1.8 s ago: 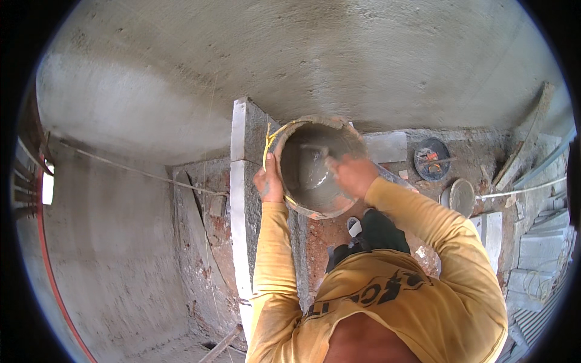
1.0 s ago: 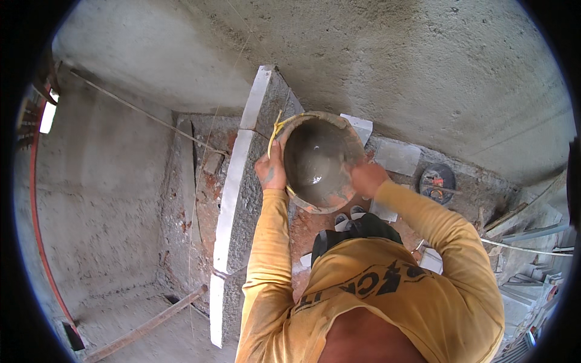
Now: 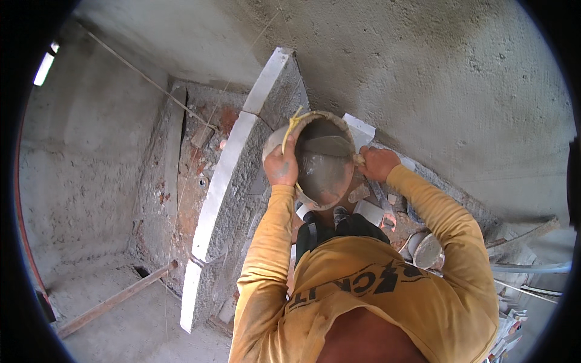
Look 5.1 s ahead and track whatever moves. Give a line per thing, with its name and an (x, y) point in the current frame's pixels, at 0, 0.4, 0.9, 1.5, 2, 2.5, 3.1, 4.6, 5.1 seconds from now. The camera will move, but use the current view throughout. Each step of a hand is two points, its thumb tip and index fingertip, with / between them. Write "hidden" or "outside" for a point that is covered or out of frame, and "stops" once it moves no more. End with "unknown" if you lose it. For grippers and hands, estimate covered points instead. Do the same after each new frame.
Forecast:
mortar bucket with yellow rope handle: (313, 160) (309, 154) (300, 152) (306, 142) (304, 157) (293, 165) (297, 163) (305, 163) (304, 169)
trowel with wooden handle: (338, 150) (333, 146) (337, 154) (314, 160) (290, 87) (275, 87) (302, 131) (272, 76) (292, 114)
left hand: (289, 137)/(290, 150) (283, 133)/(285, 142) (292, 125)/(290, 139) (260, 128)/(272, 136) (268, 156)/(277, 165) (267, 161)/(279, 172) (264, 153)/(275, 165) (279, 172)/(292, 179) (273, 177)/(288, 183)
right hand: (362, 167)/(366, 156) (353, 164)/(354, 153) (351, 165)/(352, 158) (331, 186)/(337, 181) (299, 110)/(304, 109) (277, 89)/(270, 98) (325, 151)/(326, 143) (303, 67)/(288, 64) (321, 94)/(313, 93)

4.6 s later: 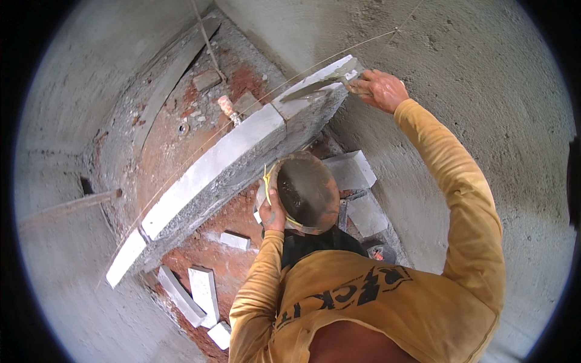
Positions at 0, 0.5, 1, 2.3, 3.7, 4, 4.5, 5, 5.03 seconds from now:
mortar bucket with yellow rope handle: (302, 192) (298, 198) (291, 201) (259, 219) (227, 244) (228, 241) (235, 238) (224, 241) (222, 242)
trowel with wooden handle: (327, 83) (322, 140) (304, 205) (270, 185) (228, 139) (243, 188) (262, 233) (207, 155) (206, 153)
left hand: (272, 189)/(279, 198) (263, 191)/(272, 201) (262, 183)/(267, 197) (225, 216)/(234, 221) (194, 273)/(206, 268) (193, 258)/(204, 253) (199, 258)/(215, 259) (193, 273)/(203, 265) (193, 274)/(203, 266)
right hand: (366, 98)/(353, 84) (366, 142)/(357, 133) (324, 204)/(323, 199) (296, 181)/(294, 174) (262, 128)/(252, 117) (273, 177)/(269, 170) (281, 222)/(281, 216) (242, 144)/(236, 133) (242, 142)/(235, 131)

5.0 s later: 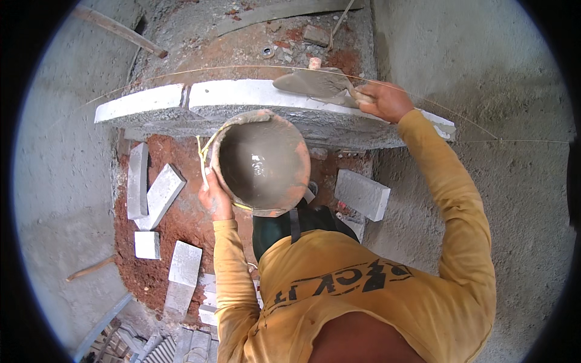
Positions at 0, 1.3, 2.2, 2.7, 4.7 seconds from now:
trowel with wooden handle: (323, 85) (407, 132) (450, 153) (335, 158) (385, 142)
left hand: (206, 169)/(218, 169) (198, 164)/(209, 167) (199, 162)/(208, 163) (226, 152)/(229, 149) (214, 157)/(226, 166)
right hand: (361, 106)/(360, 94) (430, 156)/(432, 158) (456, 165)/(451, 170) (360, 177)/(366, 176) (387, 163)/(378, 165)

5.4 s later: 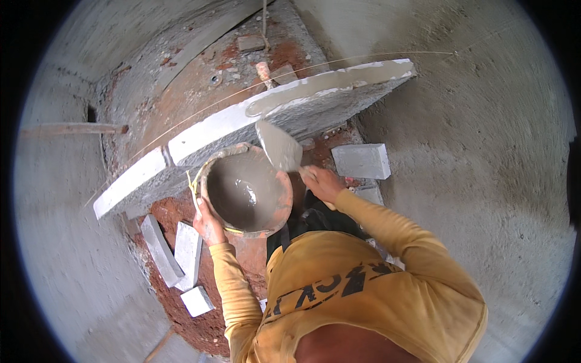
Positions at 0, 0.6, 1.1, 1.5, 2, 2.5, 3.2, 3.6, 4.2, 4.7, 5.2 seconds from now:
mortar bucket with yellow rope handle: (243, 191) (220, 199) (238, 189) (228, 202) (230, 209) (237, 201) (261, 187) (324, 158) (378, 137) (379, 143) (381, 138)
trowel with wooden handle: (284, 152) (243, 171) (267, 183) (295, 89) (305, 100) (374, 87) (324, 166) (320, 177) (392, 141) (431, 87) (432, 91)
left hand: (198, 197)/(210, 199) (191, 184)/(192, 185) (183, 192)/(198, 195) (185, 212)/(198, 214) (188, 224)/(199, 222) (194, 213)/(205, 213) (226, 178)/(229, 180) (314, 132)/(308, 141) (348, 108)/(351, 124) (360, 123)/(361, 135) (366, 119)/(361, 134)
right hand: (304, 174)/(306, 170) (266, 180)/(263, 174) (300, 182)/(304, 179) (333, 96)/(332, 85) (331, 105)/(332, 101) (393, 101)/(392, 102) (355, 183)/(359, 173) (338, 179)/(338, 176) (398, 169)/(400, 164) (426, 103)/(425, 110) (429, 108)/(430, 114)

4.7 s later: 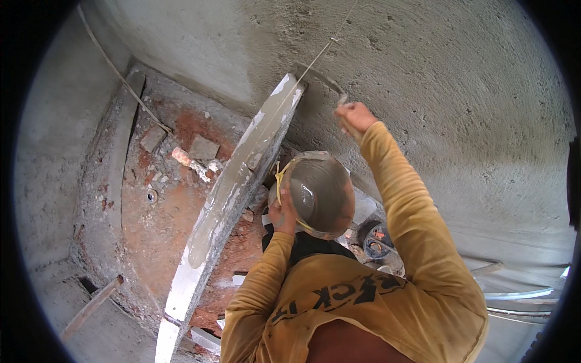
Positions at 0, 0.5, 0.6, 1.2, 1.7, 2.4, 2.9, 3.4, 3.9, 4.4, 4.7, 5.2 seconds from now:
mortar bucket with yellow rope handle: (314, 194) (313, 188) (314, 189) (301, 198) (337, 248) (331, 270) (268, 298) (275, 254) (260, 250) stops
trowel with wooden handle: (330, 88) (331, 90) (327, 83) (377, 207) (334, 245) (349, 277) (301, 294) (290, 257) (274, 256) (268, 261) (271, 265) (271, 265)
left hand: (283, 190)/(293, 194) (287, 180)/(293, 192) (286, 180)/(292, 192) (274, 186)/(279, 192) (335, 231)/(328, 235) (341, 270)/(333, 264) (279, 292)/(281, 290) (272, 253)/(274, 254) (266, 297)/(267, 295) (304, 351)/(307, 348) (278, 342)/(280, 338) (255, 333)/(261, 324)
right hand: (336, 113)/(339, 119) (341, 119)/(346, 122) (338, 113)/(342, 116) (368, 216)/(368, 217) (329, 262)/(333, 255) (349, 279)/(353, 267) (307, 277)/(307, 265) (305, 243)/(303, 237) (294, 243)/(293, 234) (276, 242)/(278, 226) (291, 232)/(290, 221) (220, 318)/(213, 309)

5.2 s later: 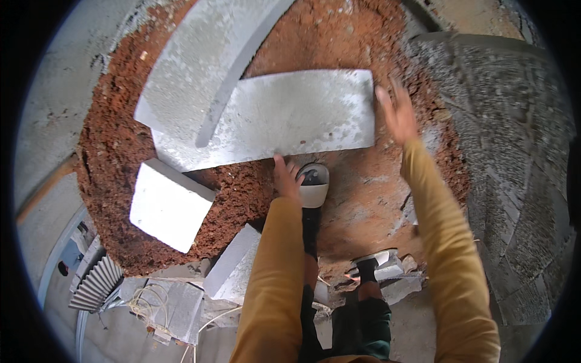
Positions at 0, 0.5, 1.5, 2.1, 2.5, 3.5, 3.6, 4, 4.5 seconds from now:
mortar bucket with yellow rope handle: (444, 236) (444, 236) (444, 236) (444, 236) (444, 236) (444, 236) (444, 236) (448, 252) (465, 354)
trowel with wooden handle: (438, 262) (438, 262) (438, 262) (438, 262) (438, 262) (438, 247) (433, 238) (447, 262) (454, 328)
long white concrete block: (271, 116) (256, 169) (404, 339) (411, 334) (407, 325) (382, 297) stops
left hand: (274, 156)/(279, 160) (258, 196)/(270, 183) (364, 306)/(361, 291) (383, 351)/(373, 325) (383, 344)/(373, 321) (373, 301)/(369, 292) (415, 274)/(410, 258) (454, 257)/(446, 253) (483, 354)/(474, 361)
right hand: (379, 98)/(394, 82) (350, 151)/(366, 147) (453, 346)/(450, 336) outside outside (433, 257)/(432, 256) (426, 250)/(426, 249) (439, 280)/(440, 276) (444, 339)/(446, 335)

